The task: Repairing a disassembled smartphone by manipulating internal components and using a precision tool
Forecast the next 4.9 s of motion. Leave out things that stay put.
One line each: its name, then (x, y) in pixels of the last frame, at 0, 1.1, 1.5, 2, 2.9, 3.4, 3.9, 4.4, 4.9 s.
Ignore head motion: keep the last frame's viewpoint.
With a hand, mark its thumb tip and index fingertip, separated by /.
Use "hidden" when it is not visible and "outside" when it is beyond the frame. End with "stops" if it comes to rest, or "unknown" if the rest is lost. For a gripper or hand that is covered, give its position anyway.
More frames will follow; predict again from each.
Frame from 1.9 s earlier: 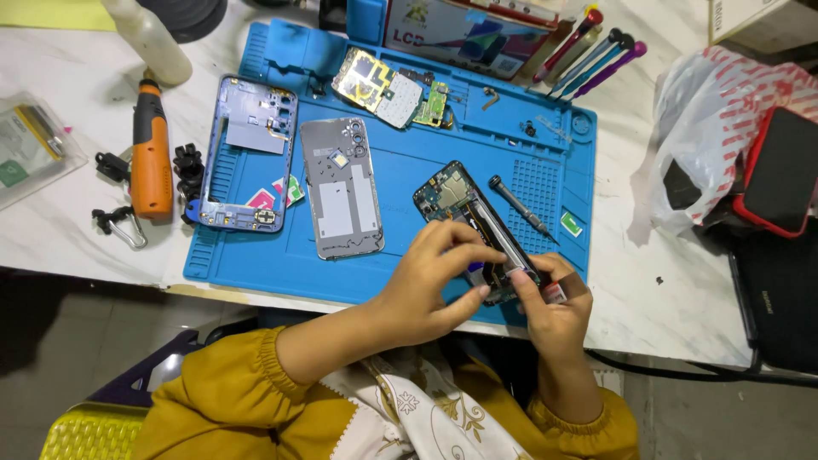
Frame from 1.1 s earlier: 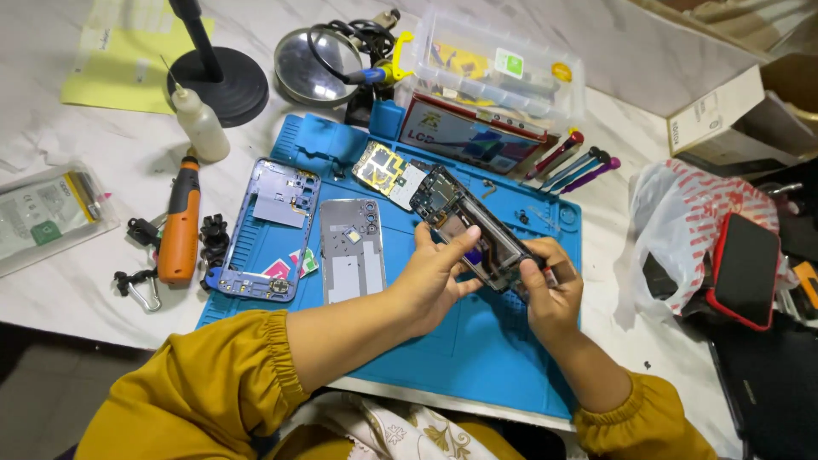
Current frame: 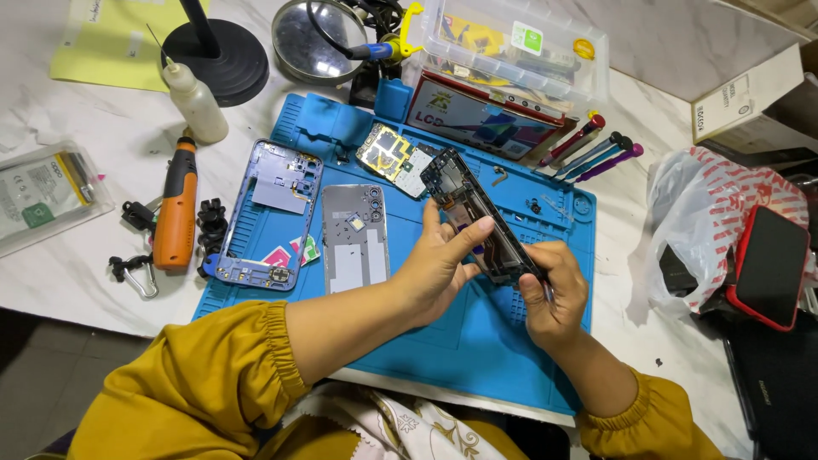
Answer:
flat metal pry tool with red label: (547, 290) (558, 286) (602, 260) (588, 325) (560, 340) (557, 343) (562, 339) (551, 343) (561, 338)
left hand: (499, 213)/(437, 196) (498, 210)/(435, 202) (472, 225)/(466, 211) (489, 229)/(466, 211) (489, 232)/(461, 209) (489, 232)/(468, 206) (490, 231)/(474, 214) (487, 230)/(468, 208) (486, 234)/(458, 203)
right hand: (528, 274)/(520, 247) (536, 266)/(523, 250) (618, 244)/(569, 231) (589, 319)/(586, 311) (556, 323)/(559, 325) (548, 332)/(556, 330) (555, 334)/(563, 331) (542, 337)/(549, 336) (549, 327)/(556, 327)

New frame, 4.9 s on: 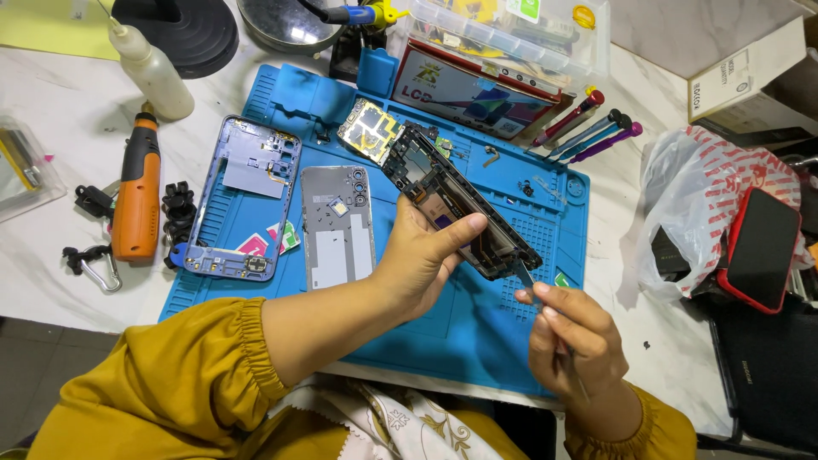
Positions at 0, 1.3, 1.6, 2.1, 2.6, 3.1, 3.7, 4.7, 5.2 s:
opened smartphone chassis with circuit boards: (463, 203) (463, 206) (464, 207) (464, 207) (464, 208) (468, 212) (471, 216) (471, 216) (473, 230)
flat metal pry tool with red label: (553, 330) (572, 322) (571, 319) (572, 320) (568, 323) (573, 328) (567, 331) (525, 354) (579, 324)
left hand: (477, 221)/(447, 186) (480, 221)/(449, 189) (482, 225)/(449, 191) (482, 226)/(450, 190) (482, 224)/(452, 191) (483, 226)/(460, 191) (480, 220)/(462, 193) (479, 219)/(465, 193) (493, 244)/(465, 202)
right hand: (542, 319)/(549, 319) (563, 301)/(569, 302) (565, 299)/(570, 297) (564, 299)/(569, 299) (557, 309)/(564, 310) (564, 310)/(569, 311) (563, 315)/(572, 315) (506, 330)/(513, 331) (562, 313)/(578, 309)

